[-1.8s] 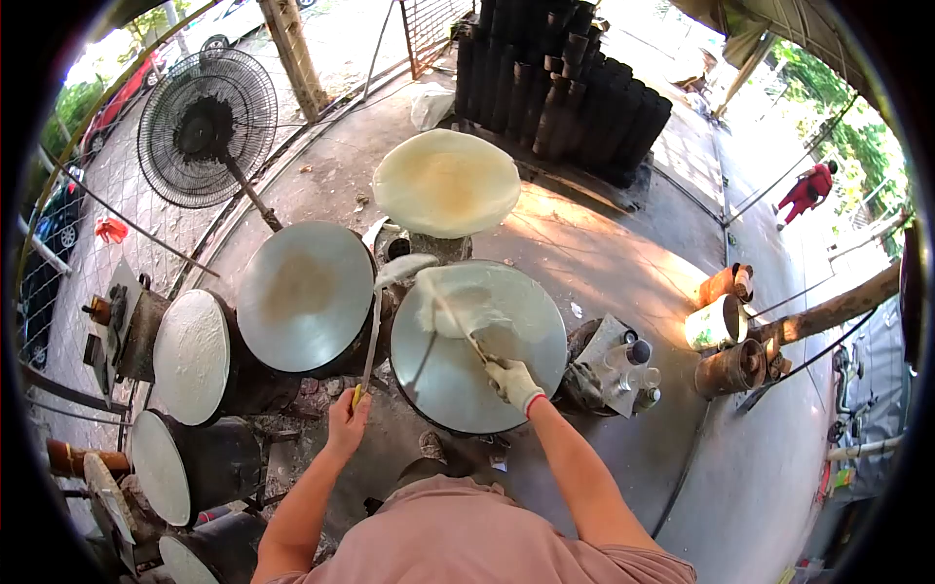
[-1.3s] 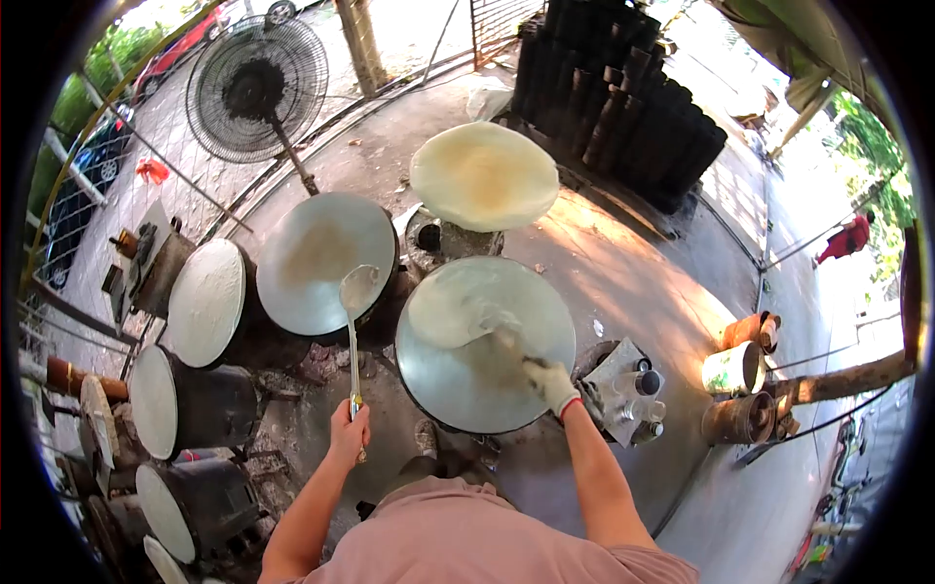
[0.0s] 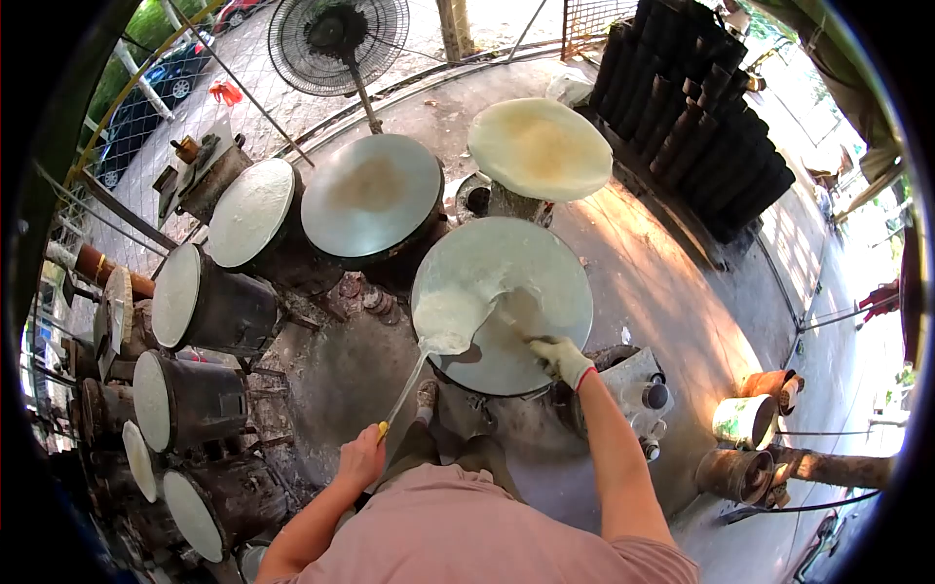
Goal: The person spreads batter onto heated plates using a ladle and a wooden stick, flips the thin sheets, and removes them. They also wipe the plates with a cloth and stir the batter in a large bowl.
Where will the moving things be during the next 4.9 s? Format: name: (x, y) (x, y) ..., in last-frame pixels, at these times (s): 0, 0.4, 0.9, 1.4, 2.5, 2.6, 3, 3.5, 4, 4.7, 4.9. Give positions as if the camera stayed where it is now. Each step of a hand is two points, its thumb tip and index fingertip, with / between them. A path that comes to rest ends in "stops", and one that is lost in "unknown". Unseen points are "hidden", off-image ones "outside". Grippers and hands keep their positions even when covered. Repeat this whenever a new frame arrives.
metal ladle with yellow handle: (415, 372) (402, 380) (264, 333) (235, 359) (388, 438) (386, 433) (369, 419) (368, 401) (402, 411) (425, 386) (452, 383)
flat wooden spreading stick: (523, 333) (491, 357) (403, 390) (406, 398) (496, 431) (526, 434) (543, 391) (545, 407) (546, 357) (543, 408) (489, 409)
left hand: (383, 442)/(377, 433) (365, 438)/(359, 429) (257, 413)/(261, 411) (234, 417)/(239, 413) (377, 503)/(385, 493) (373, 495)/(382, 486) (349, 476)/(359, 468) (349, 452)/(359, 449) (387, 460)/(396, 455) (427, 426)/(421, 426) (455, 415)/(446, 416)
right hand: (538, 341)/(534, 344) (524, 392)/(522, 390) (398, 389)/(399, 385) (401, 396)/(396, 393) (509, 464)/(513, 456) (531, 461)/(535, 455) (540, 402)/(544, 392) (542, 409)/(546, 398) (545, 370)/(544, 365) (548, 423)/(542, 415) (494, 425)/(496, 416)

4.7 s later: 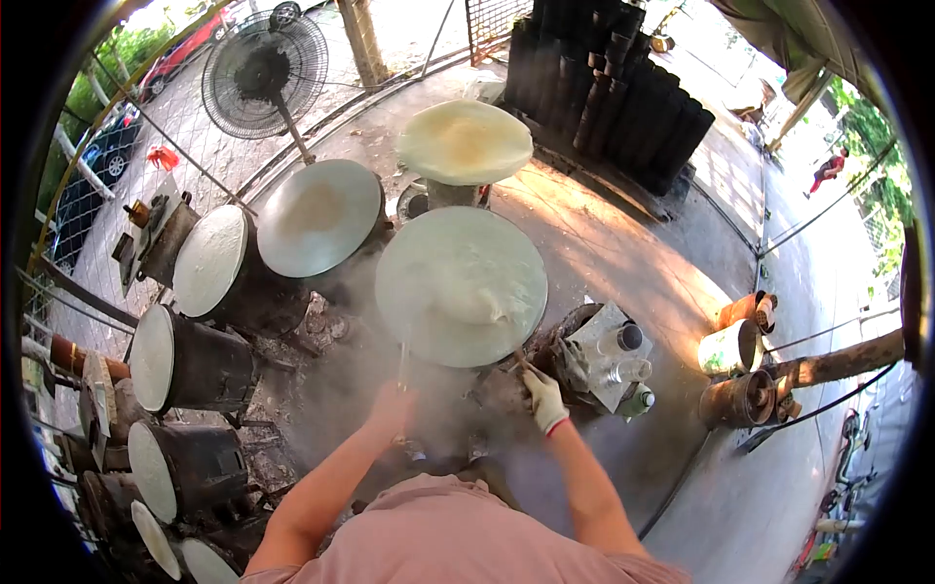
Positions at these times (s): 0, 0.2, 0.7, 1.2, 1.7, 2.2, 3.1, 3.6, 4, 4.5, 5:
metal ladle with yellow handle: (405, 358) (430, 355) (412, 338) (281, 194) (305, 186) (285, 173) (245, 195) (227, 193) (202, 204) (180, 252) (182, 267)
flat wooden spreading stick: (520, 358) (471, 375) (473, 359) (403, 267) (336, 227) (317, 212) (319, 210) (286, 195) (311, 194) (285, 202) (294, 206)
left hand: (416, 395)/(410, 397) (440, 385)/(432, 389) (406, 387)/(407, 390) (274, 250)/(276, 249) (284, 218)/(286, 214) (263, 204)/(265, 197) (221, 222)/(228, 207) (210, 229)/(211, 218) (203, 235)/(207, 233) (190, 274)/(191, 273) (194, 288)/(195, 286)
right hand: (529, 370)/(522, 366) (481, 388)/(480, 382) (491, 380)/(491, 368) (400, 289)/(402, 285) (327, 243)/(342, 241) (315, 220)/(326, 218) (316, 213)/(322, 210) (291, 205)/(296, 206) (312, 194)/(316, 202) stops

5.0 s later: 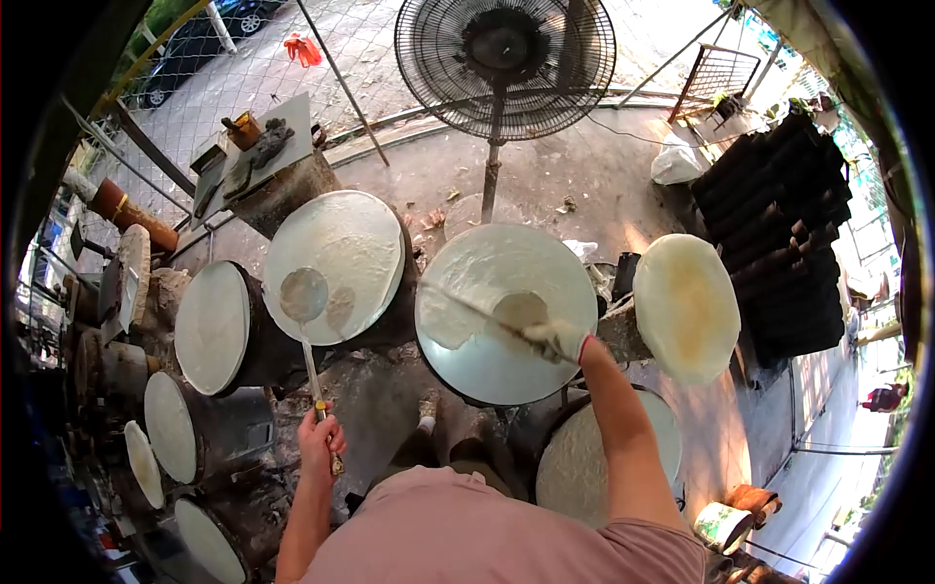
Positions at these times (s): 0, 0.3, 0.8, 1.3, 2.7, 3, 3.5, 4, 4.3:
metal ladle with yellow handle: (310, 362) (313, 382) (302, 391) (239, 393) (364, 462) (383, 455) (350, 426) (359, 427) (380, 440)
flat wooden spreading stick: (504, 326) (551, 310) (506, 376) (391, 397) (527, 414) (503, 435) (550, 380) (524, 423) (538, 392)
left hand: (332, 419)/(331, 406) (338, 439)/(336, 425) (315, 447)/(317, 435) (238, 438)/(244, 433) (349, 511)/(360, 507) (363, 503)/(374, 498) (326, 476)/(339, 473) (335, 471)/(346, 467) (360, 486)/(367, 479)
right hand: (533, 328)/(533, 339) (552, 331)/(551, 341) (539, 402)/(537, 405) (388, 394)/(381, 403) (518, 446)/(517, 443) (497, 471)/(495, 466) (547, 386)/(555, 377) (521, 422)/(530, 411) (534, 406)/(540, 401)

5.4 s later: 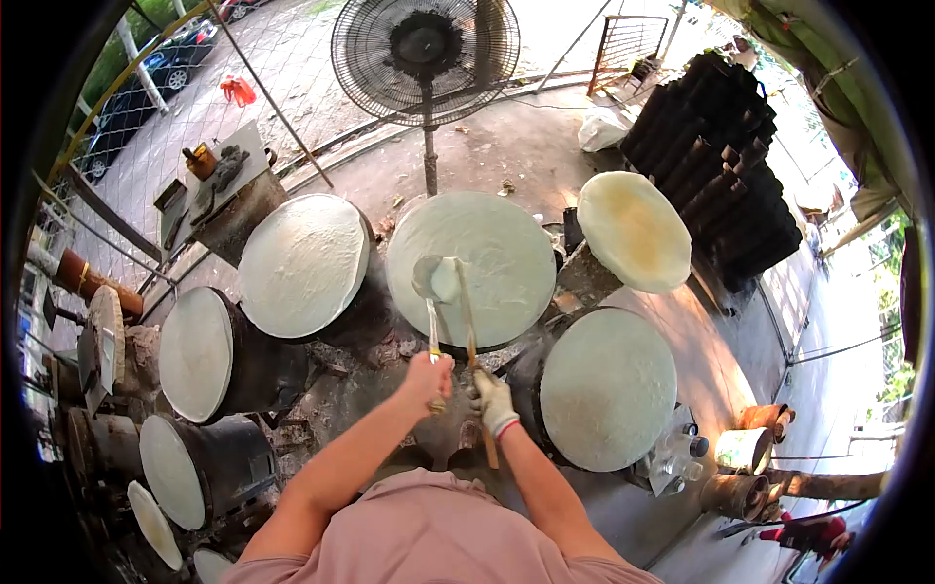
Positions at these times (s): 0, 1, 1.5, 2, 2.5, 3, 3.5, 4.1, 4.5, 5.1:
metal ladle with yellow handle: (432, 324) (184, 413) (147, 448) (143, 450) (142, 450) (150, 397) (156, 368) (173, 373) (266, 341) (297, 326)
flat wooden spreading stick: (472, 358) (267, 326) (196, 304) (172, 283) (152, 275) (348, 226) (341, 237) (336, 187) (617, 113) (609, 247)
thin round pale batter sheet: (196, 353) (196, 353) (189, 359) (168, 351) (157, 354) (289, 269) (281, 264) (258, 245) (596, 152) (635, 213)
thin round pale batter sheet: (304, 266) (304, 266) (304, 266) (304, 266) (304, 266) hidden hidden (291, 246) (607, 163) hidden
left hand: (444, 363)/(437, 368) (203, 439)/(203, 440) (160, 464)/(160, 462) (154, 465)/(154, 462) (153, 465)/(154, 461) (155, 419)/(157, 414) (160, 393)/(164, 389) (184, 396)/(185, 393) (269, 371)/(274, 368) (301, 362)/(310, 357)
right hand: (477, 374)/(472, 372) (271, 350)/(279, 349) (190, 314)/(201, 310) (169, 293)/(171, 297) (160, 313)/(167, 313) (338, 242)/(350, 243) (327, 248)/(343, 251) (319, 215)/(324, 213) (620, 125)/(624, 123) (626, 256)/(625, 254)

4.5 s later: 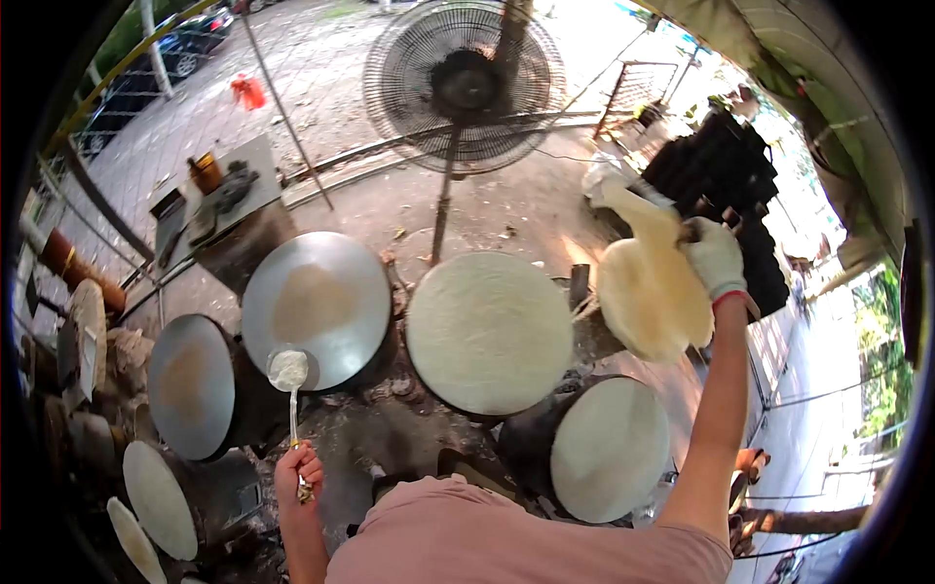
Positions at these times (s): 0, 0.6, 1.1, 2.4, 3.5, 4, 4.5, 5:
metal ladle with yellow handle: (294, 415) (338, 410) (276, 532) outside outside (233, 394) (316, 300) (275, 277)
flat wooden spreading stick: (679, 226) (627, 323) (482, 324) outside (269, 574) (314, 401) (366, 338) (332, 328)
thin round pale batter sheet: (660, 270) (654, 297) (624, 294) stops
left hand: (299, 446)/(304, 443) (345, 448)/(354, 443) (311, 550)/(316, 557) outside outside (257, 458)/(253, 454) (300, 346)/(297, 338) (254, 314)/(254, 308)
right hand: (681, 240)/(683, 236) (642, 333)/(641, 331) (499, 345)/(498, 328) outside (290, 575)/(274, 569) (348, 428)/(345, 412) (360, 369)/(373, 360) (325, 344)/(330, 344)

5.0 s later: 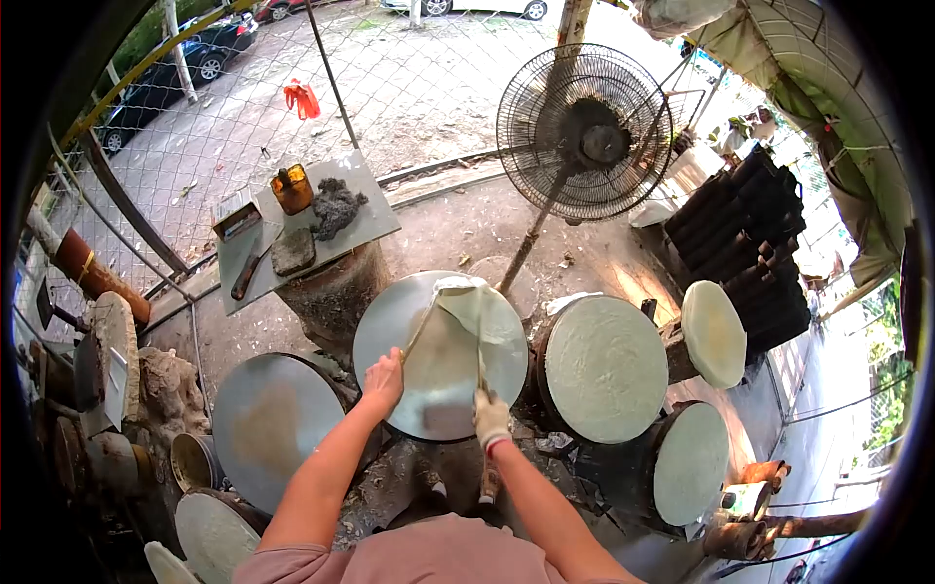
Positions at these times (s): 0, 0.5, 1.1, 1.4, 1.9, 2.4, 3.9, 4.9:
metal ladle with yellow handle: (421, 326) (382, 325) (358, 357) (353, 380) (316, 386) (334, 419) (399, 492) (304, 578)
flat wooden spreading stick: (482, 377) (497, 372) (449, 357) (438, 355) (464, 341) (436, 347) (498, 449) (462, 464)
left hand: (396, 367)/(394, 359) (346, 376)/(354, 343) (316, 410)/(329, 383) (319, 434)/(327, 407) (349, 449)/(346, 444) (377, 472)/(370, 471) (415, 549)/(403, 537) outside
right hand: (478, 394)/(477, 392) (495, 384)/(491, 380) (464, 379)/(458, 376) (454, 371)/(451, 364) (482, 355)/(477, 351) (463, 351)/(460, 353) (498, 461)/(494, 458) (456, 473)/(455, 473)

